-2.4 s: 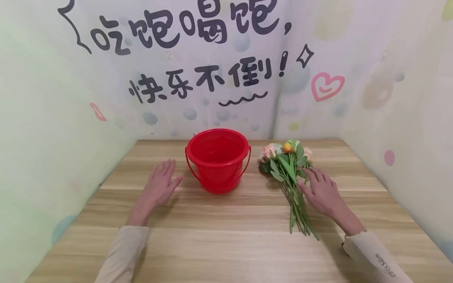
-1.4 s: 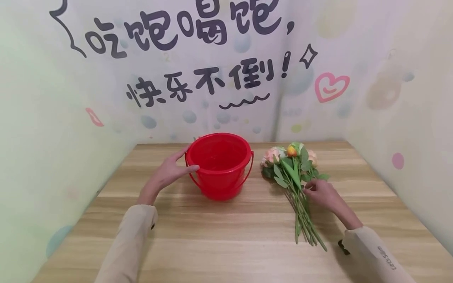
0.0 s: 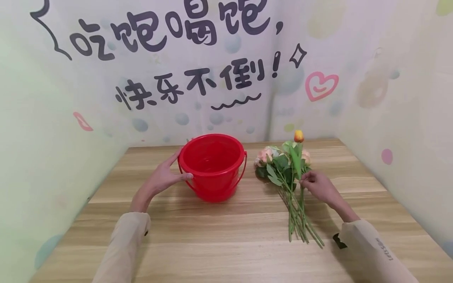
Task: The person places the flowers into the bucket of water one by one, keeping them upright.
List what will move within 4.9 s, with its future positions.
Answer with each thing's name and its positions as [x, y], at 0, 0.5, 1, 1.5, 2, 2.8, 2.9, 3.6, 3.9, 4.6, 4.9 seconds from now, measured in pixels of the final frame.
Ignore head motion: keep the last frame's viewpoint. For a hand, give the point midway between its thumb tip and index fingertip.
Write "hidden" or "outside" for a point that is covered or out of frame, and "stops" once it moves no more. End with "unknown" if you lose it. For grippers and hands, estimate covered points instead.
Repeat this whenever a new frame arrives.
orange-yellow tulip: [299, 173] [308, 156] [298, 146] [270, 132] [253, 121] [236, 135] [235, 135] [229, 139] [220, 144] [216, 145] [216, 145]
right hand: [299, 182] [307, 162] [296, 152] [267, 140] [250, 125] [233, 141] [232, 141] [229, 146] [229, 147] [237, 145] [264, 144]

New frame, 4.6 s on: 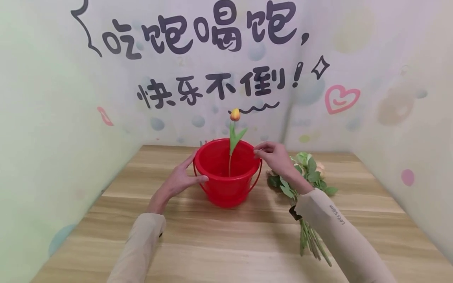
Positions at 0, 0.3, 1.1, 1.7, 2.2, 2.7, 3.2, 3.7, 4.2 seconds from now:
right hand: [255, 151] [282, 152] [307, 189] [301, 201] [300, 202] [302, 203] [302, 201] [303, 197] [304, 192]

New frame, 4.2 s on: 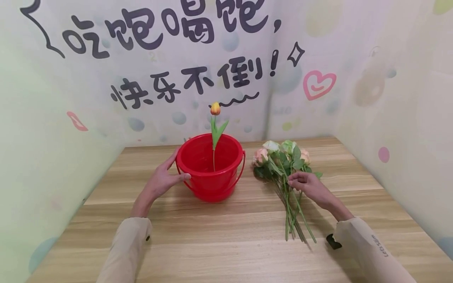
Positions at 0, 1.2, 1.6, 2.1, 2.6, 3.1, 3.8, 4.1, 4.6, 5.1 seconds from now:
white rose: [287, 177] [281, 161] [269, 150] [259, 136] [251, 128] [249, 127] [236, 134] [231, 135] [225, 136] [223, 139]
right hand: [287, 181] [280, 163] [269, 151] [257, 137] [251, 126] [250, 124] [235, 136] [229, 139] [224, 142] [223, 144]

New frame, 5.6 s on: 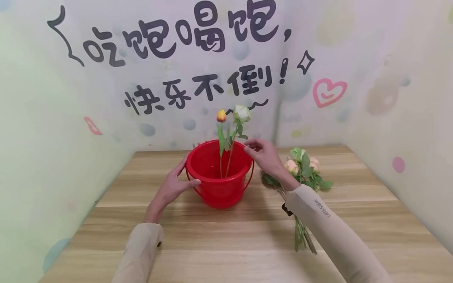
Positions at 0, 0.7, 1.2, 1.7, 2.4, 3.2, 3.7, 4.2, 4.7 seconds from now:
peach rose: hidden [314, 189] [314, 189] [314, 190] [314, 191] [319, 187] [326, 176] [333, 167] [327, 161]
right hand: [244, 147] [294, 167] [314, 189] [313, 197] [312, 200] [318, 193] [323, 180] [330, 170] [325, 162]

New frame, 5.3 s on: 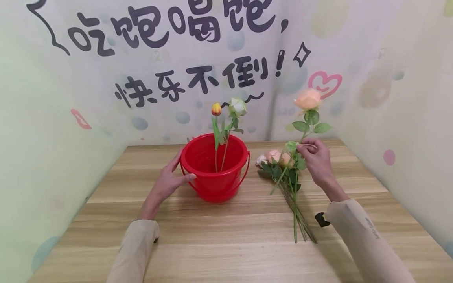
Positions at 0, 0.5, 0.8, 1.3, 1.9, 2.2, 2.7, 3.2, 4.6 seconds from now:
peach rose: [300, 142] [279, 132] [269, 121] [257, 121] [244, 135] [240, 136] [237, 137] [236, 141] [236, 141]
right hand: [298, 145] [277, 134] [266, 125] [256, 121] [244, 136] [241, 137] [237, 140] [245, 141] [297, 187]

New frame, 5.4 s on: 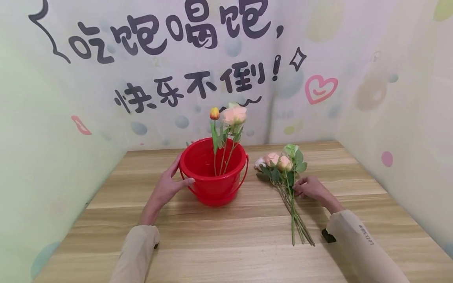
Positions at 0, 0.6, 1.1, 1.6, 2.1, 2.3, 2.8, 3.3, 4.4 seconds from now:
pale green rose: [294, 188] [297, 186] [299, 184] [301, 180] [305, 169] [307, 163] [297, 156] [277, 144] [263, 133]
right hand: [293, 189] [297, 187] [296, 184] [299, 178] [304, 167] [305, 161] [296, 153] [278, 142] [267, 130]

